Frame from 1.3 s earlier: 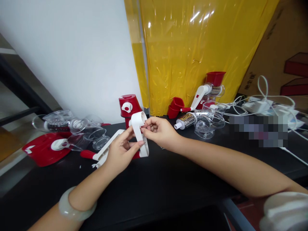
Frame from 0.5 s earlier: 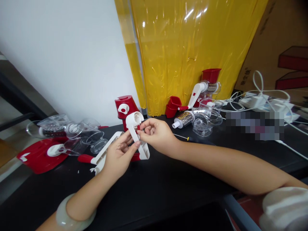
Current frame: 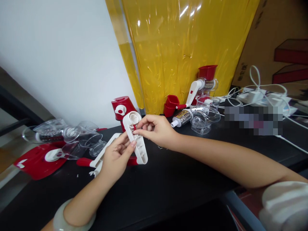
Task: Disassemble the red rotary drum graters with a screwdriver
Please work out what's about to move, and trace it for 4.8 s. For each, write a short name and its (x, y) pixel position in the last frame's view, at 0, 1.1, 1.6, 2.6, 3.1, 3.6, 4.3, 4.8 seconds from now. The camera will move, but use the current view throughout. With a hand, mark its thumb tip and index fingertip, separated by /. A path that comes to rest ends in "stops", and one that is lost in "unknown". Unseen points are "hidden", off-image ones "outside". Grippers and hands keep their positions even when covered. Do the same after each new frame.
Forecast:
white crank arm with red knob: (136, 137) (139, 144) (140, 149) (92, 140) (94, 146) (99, 147) (90, 153) (79, 160)
small red plastic latch: (135, 128) (140, 135) hidden hidden hidden hidden (158, 150) (157, 150)
left hand: (137, 141)/(136, 129) (140, 142)/(142, 128) (126, 136)/(145, 132) (100, 151)/(98, 149) (94, 153)/(91, 152) (98, 152)/(96, 147) (124, 143)/(121, 135) (136, 149)/(138, 143)
right hand: (132, 134)/(138, 130) (142, 136)/(142, 128) (143, 136)/(143, 131) (145, 144)/(142, 140) (156, 152)/(156, 150) (152, 153)/(155, 150) (152, 148)/(154, 144) (191, 104)/(194, 93)

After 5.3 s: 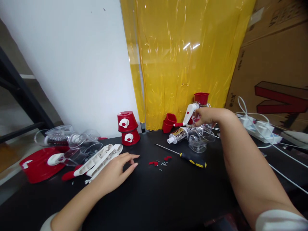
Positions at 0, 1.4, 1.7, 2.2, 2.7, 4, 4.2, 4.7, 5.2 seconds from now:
clear plastic grater housing: (198, 138) (141, 140) (135, 145) (129, 147) (125, 143) (125, 170) (124, 170) (125, 171) hidden
black and yellow screwdriver: (183, 156) (183, 156) (183, 156) (184, 147) (192, 113) (184, 135) (183, 137) (180, 139) (182, 136)
left hand: (136, 164)/(140, 158) (140, 156)/(129, 135) (133, 159)/(124, 141) (129, 159)/(113, 147) (126, 156)/(112, 140) (125, 143)/(132, 144) (125, 145)/(131, 147) (127, 150)/(125, 149) unknown
right hand: (195, 126)/(196, 121) (158, 128)/(156, 128) (186, 159)/(188, 154) (192, 152)/(193, 151) (196, 120)/(194, 112) (190, 132)/(186, 130) (189, 134)/(184, 131) (187, 137)/(182, 134) (190, 133)/(184, 129)

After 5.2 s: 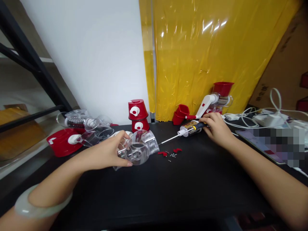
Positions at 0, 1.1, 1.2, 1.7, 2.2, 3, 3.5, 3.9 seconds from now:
right hand: (204, 126)/(198, 122) (204, 124)/(203, 121) (204, 124)/(202, 121) (204, 125)/(202, 123) (205, 119)/(206, 117) (208, 121)/(201, 122) (211, 121)/(208, 117) (207, 121)/(207, 124)

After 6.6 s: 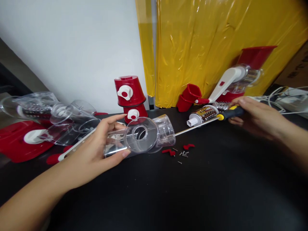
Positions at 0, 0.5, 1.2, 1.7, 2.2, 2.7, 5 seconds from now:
clear plastic grater housing: (141, 135) (140, 135) (141, 135) (140, 135) (140, 135) (139, 135) (136, 120)
black and yellow screwdriver: (220, 117) (221, 122) (220, 115) (220, 115) (221, 120) (219, 121) (221, 107)
left hand: (124, 149)/(122, 118) (124, 148)/(122, 118) (124, 149)/(122, 119) (124, 148)/(122, 118) (125, 149)/(122, 119) (125, 149)/(123, 119) (134, 97)/(121, 65)
right hand: (233, 102)/(233, 107) (229, 105)/(229, 111) (234, 105)/(236, 102) (236, 102)/(235, 103) (229, 101)/(229, 109) (237, 96)/(227, 107) (247, 92)/(248, 99)

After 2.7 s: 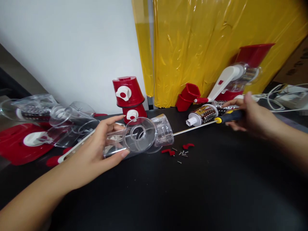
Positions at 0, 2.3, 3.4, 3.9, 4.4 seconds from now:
clear plastic grater housing: (139, 135) (135, 121) (82, 134) (96, 132) (99, 124)
black and yellow screwdriver: (218, 120) (221, 106) hidden hidden (246, 49)
left hand: (125, 149)/(122, 119) (132, 98)/(118, 66) (63, 104)/(86, 98) (69, 102)/(95, 99) (39, 102)/(73, 101)
right hand: (237, 94)/(227, 106) (246, 90)/(247, 98) unknown

